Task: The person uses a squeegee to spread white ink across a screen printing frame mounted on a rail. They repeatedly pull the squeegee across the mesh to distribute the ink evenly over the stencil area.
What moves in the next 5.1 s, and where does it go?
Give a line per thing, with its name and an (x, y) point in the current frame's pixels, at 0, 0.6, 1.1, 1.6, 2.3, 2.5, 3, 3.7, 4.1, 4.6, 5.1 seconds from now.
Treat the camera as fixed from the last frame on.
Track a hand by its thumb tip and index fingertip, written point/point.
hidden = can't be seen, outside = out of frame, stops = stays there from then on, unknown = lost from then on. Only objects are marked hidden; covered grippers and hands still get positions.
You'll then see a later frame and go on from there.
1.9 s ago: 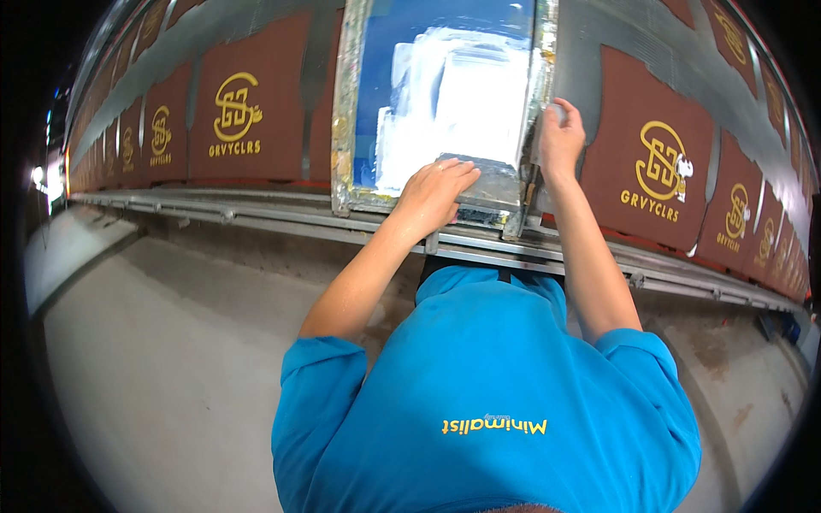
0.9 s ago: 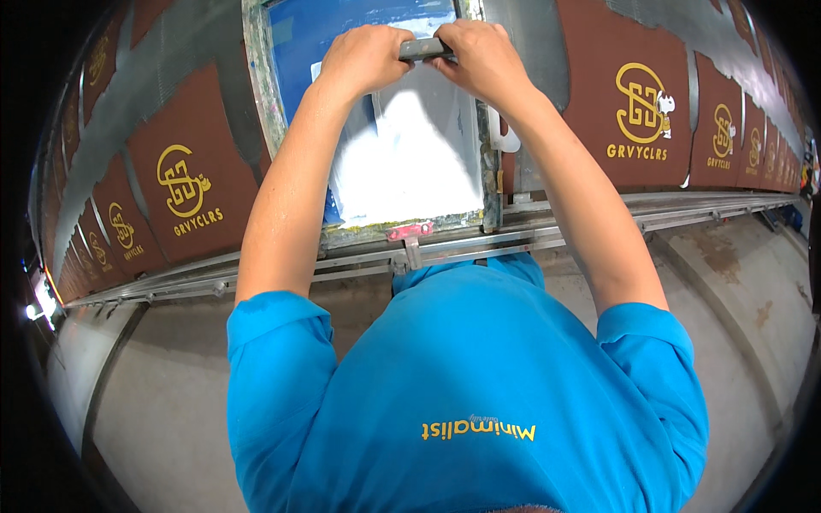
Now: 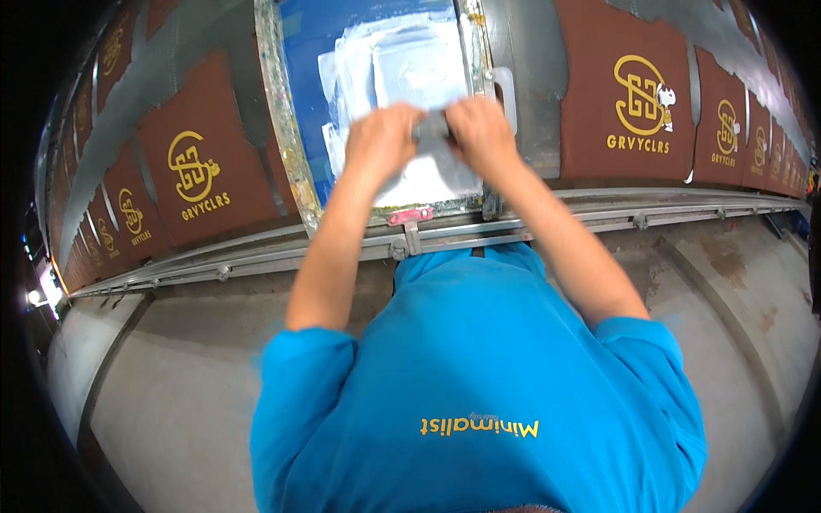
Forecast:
screen printing frame with blue mesh: (382, 92) (379, 92) (322, 113) (185, 176) (176, 180) (176, 180) (176, 180) (176, 180) (188, 167) (156, 193) (126, 217)
dark gray squeegee: (431, 128) (418, 56) (395, 182) (233, 219) (200, 123) (201, 131) (198, 139) (228, 219) (200, 140) (207, 230) (153, 250)
left hand: (411, 132)/(425, 114) (390, 77)/(410, 55) (368, 213)/(386, 177) (226, 236)/(228, 215) (192, 138)/(197, 128) (196, 146)/(201, 134) (194, 158)/(197, 141) (215, 224)/(223, 206) (193, 159)/(199, 138) (204, 247)/(201, 227) (153, 263)/(152, 246)
right hand: (447, 129)/(452, 118) (486, 67)/(493, 64) (448, 48)/(459, 46) (252, 125)/(265, 112) (198, 134)/(208, 111) (208, 135)/(208, 127) (205, 142)/(210, 133) (240, 151)/(254, 129) (250, 127)/(267, 114) (200, 136)/(214, 117) (152, 193)/(156, 181)

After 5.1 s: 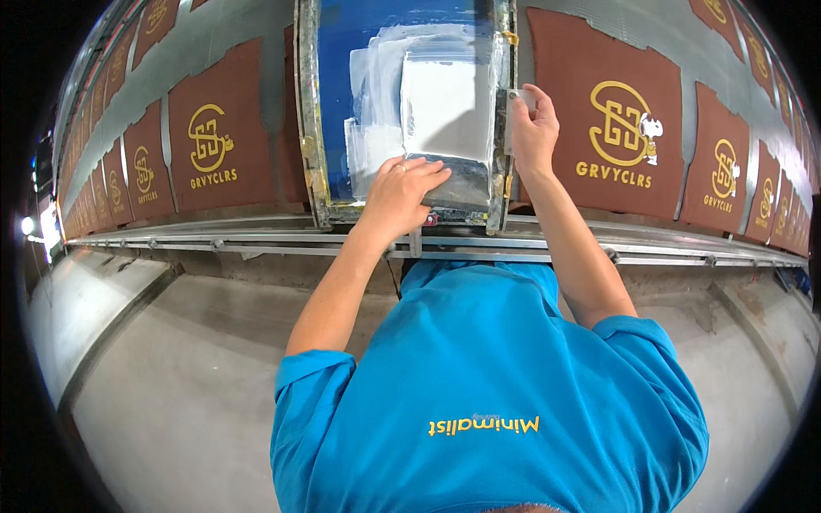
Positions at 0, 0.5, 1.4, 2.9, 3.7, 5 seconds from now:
screen printing frame with blue mesh: (405, 96) (387, 103) (391, 98) (363, 99) (220, 133) (213, 143)
dark gray squeegee: (448, 182) (443, 66) (434, 115) (404, 184) (221, 166) (229, 104)
left hand: (423, 205)/(450, 174) (416, 83)/(432, 69) (413, 125)/(421, 116) (385, 212)/(398, 177) (208, 174)/(218, 159) (222, 111)/(226, 102)
right hand: (518, 100)/(525, 89) (494, 105)/(508, 96) (444, 114)/(456, 110) (478, 69)/(489, 65) (264, 120)/(278, 108) (234, 101)/(236, 96)

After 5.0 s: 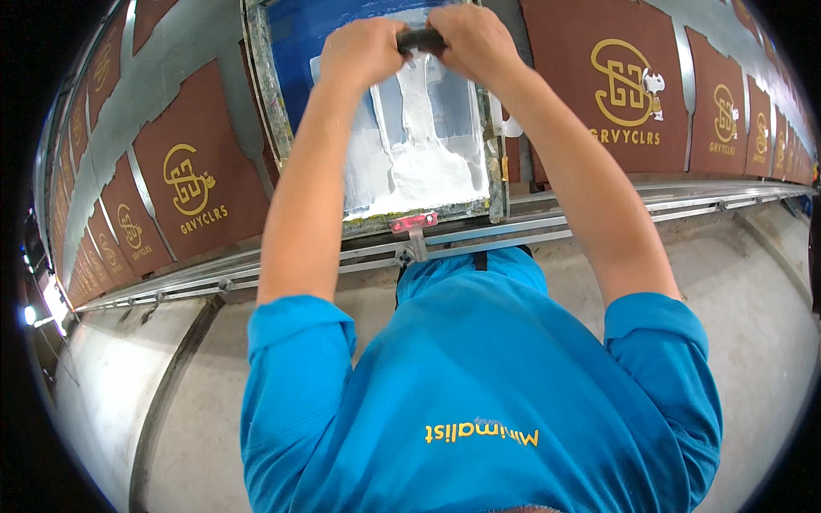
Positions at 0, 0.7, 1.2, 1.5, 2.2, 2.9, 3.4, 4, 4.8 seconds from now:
screen printing frame with blue mesh: (378, 97) (379, 83) (371, 85) (299, 114) (194, 171) (192, 181) stops
dark gray squeegee: (421, 41) (437, 133) (430, 165) (369, 201) (203, 219) (199, 162) (186, 143) (221, 230) (219, 228)
left hand: (404, 50)/(406, 39) (408, 142)/(432, 127) (426, 200)/(433, 166) (364, 232)/(362, 197) (195, 230)/(198, 215) (193, 171)/(195, 160) (182, 158)/(181, 146) (216, 247)/(212, 227) (219, 244)/(215, 228)
right hand: (438, 37)/(443, 31) (488, 67)/(498, 60) (495, 61)/(501, 55) (419, 54)/(431, 41) (231, 153)/(242, 133) (206, 161)/(202, 157) (196, 142)/(195, 134) (210, 214)/(216, 198) (230, 144)/(246, 131)

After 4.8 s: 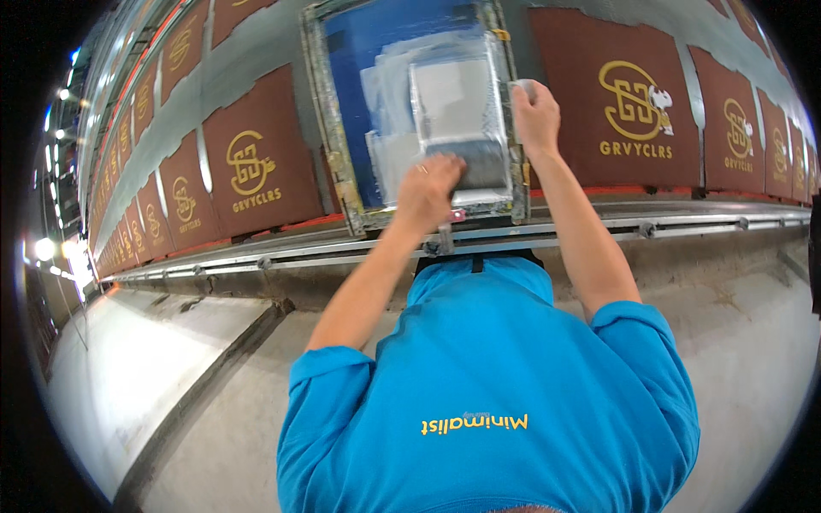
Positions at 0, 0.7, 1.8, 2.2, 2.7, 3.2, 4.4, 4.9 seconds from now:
screen printing frame with blue mesh: (417, 105) (271, 156) (264, 158) (264, 158) (264, 158) (264, 158) (198, 188) (200, 196)
dark gray squeegee: (464, 165) (291, 213) (260, 119) (272, 195) (267, 141) (279, 211) (212, 237) (181, 235)
left hand: (452, 186)/(461, 163) (286, 229)/(284, 211) (260, 127)/(259, 121) (268, 199)/(266, 197) (261, 144)/(259, 142) (265, 229)/(272, 209) (212, 250)/(209, 238) (180, 242)/(178, 237)
right hand: (518, 86)/(523, 84) (329, 128)/(340, 116) (261, 118)/(265, 108) (282, 197)/(277, 194) (273, 139)/(273, 134) (285, 148)/(298, 134) (217, 166)/(229, 155) (208, 181)/(219, 171)

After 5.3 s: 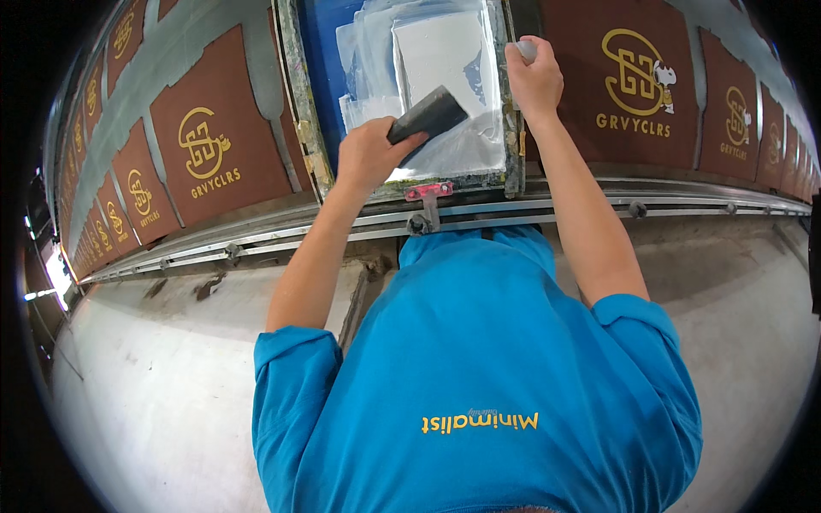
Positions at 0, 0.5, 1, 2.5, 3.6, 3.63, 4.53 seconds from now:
dark gray squeegee: (421, 119) (438, 138) (436, 94) (444, 3) (444, 28) (446, 46) (455, 119)
left hand: (427, 138)/(396, 143) (436, 152)/(414, 140) (432, 114)/(411, 96) (424, 13)/outside (430, 33)/(423, 21) (431, 49)/(426, 38) (438, 136)/(450, 110)
right hand: (511, 46)/(524, 41) (507, 44)/(520, 38) (508, 45)/(522, 38) (508, 50)/(523, 43) (457, 25)/(465, 15) (463, 40)/(468, 33) (519, 38)/(526, 30)

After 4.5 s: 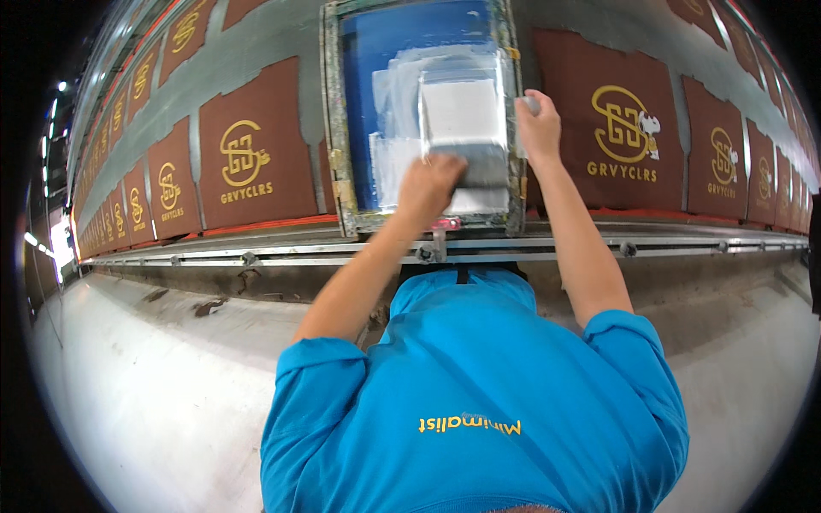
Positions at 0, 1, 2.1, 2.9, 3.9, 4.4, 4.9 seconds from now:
screen printing frame with blue mesh: (423, 109) (248, 150) (241, 161) (241, 152) (169, 188) (170, 189) (163, 193)
dark gray squeegee: (466, 167) (257, 193) (259, 166) (263, 143) (188, 228) (171, 185) (171, 162)
left hand: (450, 181)/(462, 158) (245, 203)/(254, 192) (253, 176)/(254, 169) (251, 158)/(257, 145) (186, 241)/(186, 222) (166, 192)/(171, 185) (170, 170)/(173, 160)
right hand: (521, 100)/(528, 93) (296, 138)/(308, 126) (268, 166)/(264, 159) (295, 133)/(307, 122) (194, 171)/(203, 161) (191, 178)/(200, 167) (171, 168)/(172, 157)

